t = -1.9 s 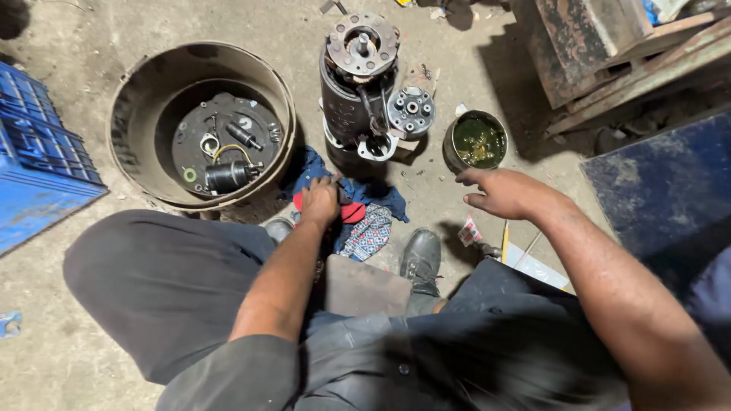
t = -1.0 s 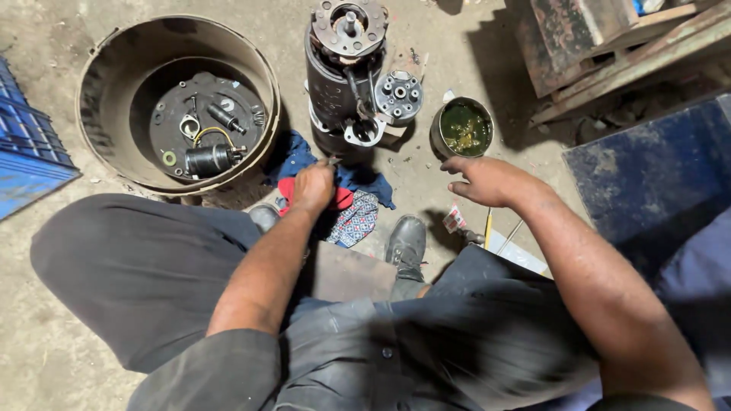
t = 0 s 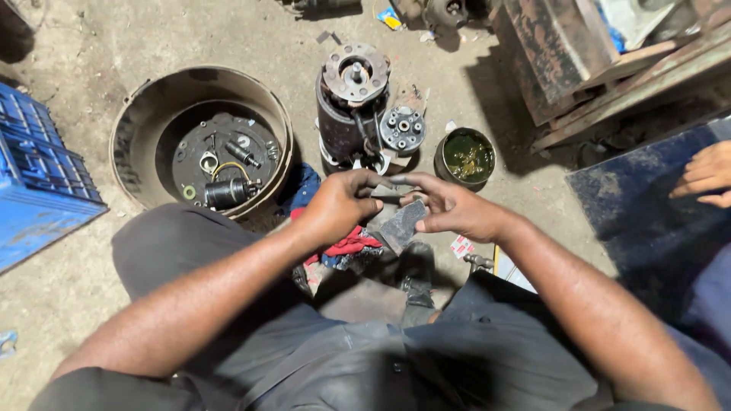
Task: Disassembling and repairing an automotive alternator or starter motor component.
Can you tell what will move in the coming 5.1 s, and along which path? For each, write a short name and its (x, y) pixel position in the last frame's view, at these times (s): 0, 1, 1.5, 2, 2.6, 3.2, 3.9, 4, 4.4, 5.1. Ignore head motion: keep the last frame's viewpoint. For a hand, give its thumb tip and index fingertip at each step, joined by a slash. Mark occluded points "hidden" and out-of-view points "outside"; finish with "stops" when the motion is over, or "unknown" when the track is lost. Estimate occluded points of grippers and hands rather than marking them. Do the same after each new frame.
grey sandpaper piece: (401, 224) (390, 199) (376, 200) (374, 207) (344, 172) (329, 154) (302, 152) (300, 149) (327, 168) (325, 149)
left hand: (380, 208)/(390, 189) (385, 200)/(386, 175) (377, 193)/(384, 181) (378, 223)/(374, 192) (348, 175)/(351, 169) (333, 153)/(337, 150) (315, 146)/(313, 147) (314, 145)/(310, 145) (336, 171)/(326, 164) (337, 143)/(329, 145)
right hand: (416, 229)/(393, 181) (400, 189)/(408, 165) (386, 217)/(386, 179) (385, 215)/(383, 202) (382, 173)/(390, 154) (357, 171)/(352, 142) (344, 163)/(333, 138) (342, 160)/(333, 135) (340, 158)/(336, 140) (345, 153)/(341, 135)

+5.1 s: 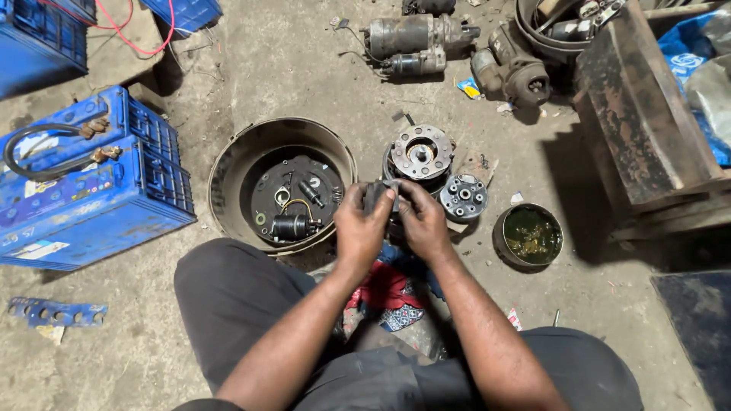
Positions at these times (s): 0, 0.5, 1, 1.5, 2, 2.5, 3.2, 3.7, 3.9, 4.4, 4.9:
grey sandpaper piece: (378, 195) (374, 187) (374, 184) (375, 203) (376, 182) (361, 185) (358, 174) (345, 173) (371, 177) (385, 179) (386, 195)
left hand: (390, 192)/(382, 192) (387, 183)/(376, 182) (388, 180)/(374, 174) (384, 202)/(372, 200) (388, 181)/(374, 177) (380, 181)/(369, 182) (373, 170)/(364, 167) (364, 167)/(357, 165) (389, 173)/(375, 168) (402, 176)/(391, 176) (396, 194)/(384, 187)
right hand: (397, 200)/(396, 182) (396, 201)/(396, 183) (396, 201)/(396, 185) (394, 201)/(394, 185) (395, 203)/(395, 190) (396, 201)/(394, 187) (399, 197)/(395, 185) (409, 188)/(397, 181) (408, 190)/(398, 185) (415, 182)/(403, 180) (414, 183)/(403, 181)

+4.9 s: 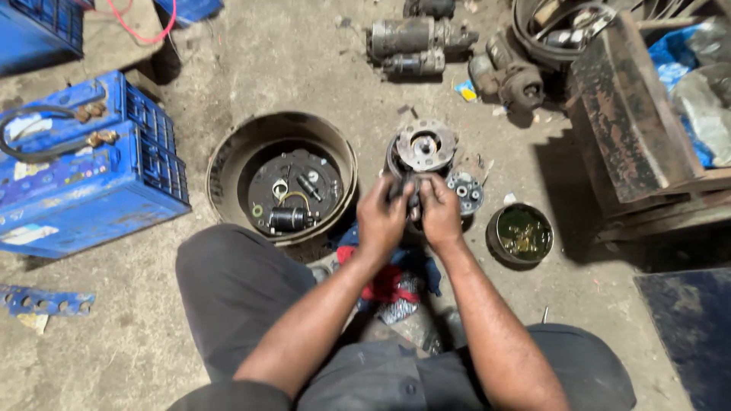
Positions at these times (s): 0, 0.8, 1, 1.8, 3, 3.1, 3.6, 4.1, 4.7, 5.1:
grey sandpaper piece: (399, 187) (405, 173) (403, 194) (399, 176) (371, 209) (373, 195) (388, 184) (391, 177) (373, 151) (392, 169)
left hand: (409, 186)/(397, 179) (420, 173)/(410, 173) (416, 190)/(407, 190) (410, 173)/(399, 172) (378, 215)/(383, 195) (384, 203)/(371, 195) (403, 183)/(394, 185) (406, 177)/(393, 172) (387, 144)/(376, 141) (401, 165)/(388, 164)
right hand: (424, 179)/(413, 177) (427, 178)/(416, 181) (427, 178)/(416, 181) (426, 179)/(416, 179) (432, 172)/(422, 173) (424, 175)/(413, 173) (411, 193)/(411, 175) (412, 193)/(413, 177) (417, 196)/(417, 180) (420, 192)/(421, 176)

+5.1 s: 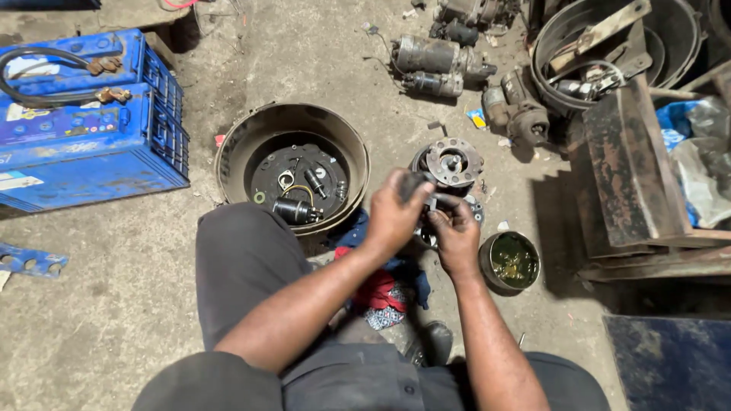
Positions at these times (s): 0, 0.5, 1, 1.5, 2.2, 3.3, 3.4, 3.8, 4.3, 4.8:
grey sandpaper piece: (412, 184) (427, 185) (393, 134) (403, 120) (427, 123) (428, 106) (414, 106) (417, 125) (431, 102) (420, 99)
left hand: (423, 182)/(409, 179) (434, 189)/(421, 179) (410, 140)/(392, 128) (408, 114)/(395, 115) (428, 122)/(413, 115) (436, 109)/(426, 100) (433, 107)/(420, 99) (435, 129)/(421, 120) (445, 108)/(431, 99) (438, 107)/(423, 95)
right hand: (431, 211)/(434, 196) (432, 214)/(435, 199) (432, 219)/(432, 199) (441, 137)/(428, 124) (432, 143)/(437, 127) stops

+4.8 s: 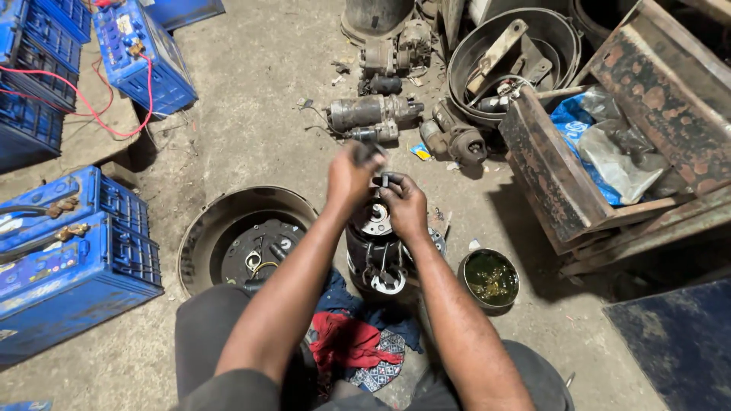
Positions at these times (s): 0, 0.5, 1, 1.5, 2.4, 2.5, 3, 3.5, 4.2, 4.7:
grey sandpaper piece: (365, 152) (292, 245) (389, 323) (469, 344) stops
red rag: (348, 342) (348, 342) (348, 342) (356, 332) (355, 364) (372, 359) (326, 347) (357, 383) (357, 383) (351, 379)
long yellow screwdriver with green handle: hidden hidden (514, 373) (514, 373) (513, 363) (465, 360) (561, 331) (457, 264) (453, 345) (406, 376)
left hand: (380, 158)/(364, 150) (301, 237)/(290, 235) (395, 336)/(384, 332) (365, 347)/(360, 312) (350, 350)/(362, 320) (367, 349)/(377, 320) (376, 329)/(365, 312) (352, 260)/(370, 243) (322, 199)/(320, 195) (342, 217)/(333, 205)
right hand: (382, 190)/(384, 176) (402, 177)/(422, 150) outside outside (562, 396)/(561, 372) (483, 371)/(485, 354) (596, 379)/(600, 365) (457, 272)/(469, 283) (476, 364)/(478, 354) (376, 375)/(367, 339)

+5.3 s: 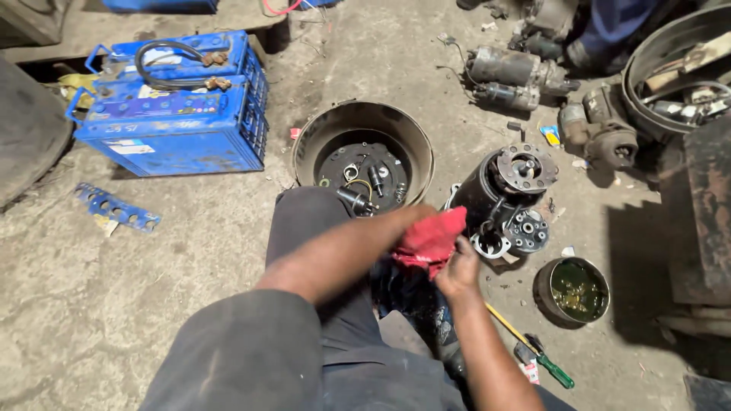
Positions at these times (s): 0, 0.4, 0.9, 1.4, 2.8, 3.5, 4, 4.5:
red rag: (431, 241) (448, 262) (428, 240) (426, 248) (426, 271) (433, 276) (410, 290) (399, 278)
long yellow screwdriver with green handle: (524, 341) (524, 341) (524, 341) (524, 341) (524, 341) (524, 341) (524, 341) (544, 319)
left hand: (454, 226)/(439, 234) (451, 247)/(438, 248) (416, 231)/(417, 224) (422, 225)/(417, 225) (454, 266)/(438, 258) (453, 250)/(447, 253) (421, 278)/(410, 253) (417, 217)/(401, 208)
right hand: (456, 232)/(441, 223) (433, 241)/(431, 241) (421, 261)/(415, 254) (433, 239)/(416, 242) (448, 259)/(429, 253) (449, 256)/(441, 254) (472, 315)/(473, 312) (512, 334)/(511, 328)

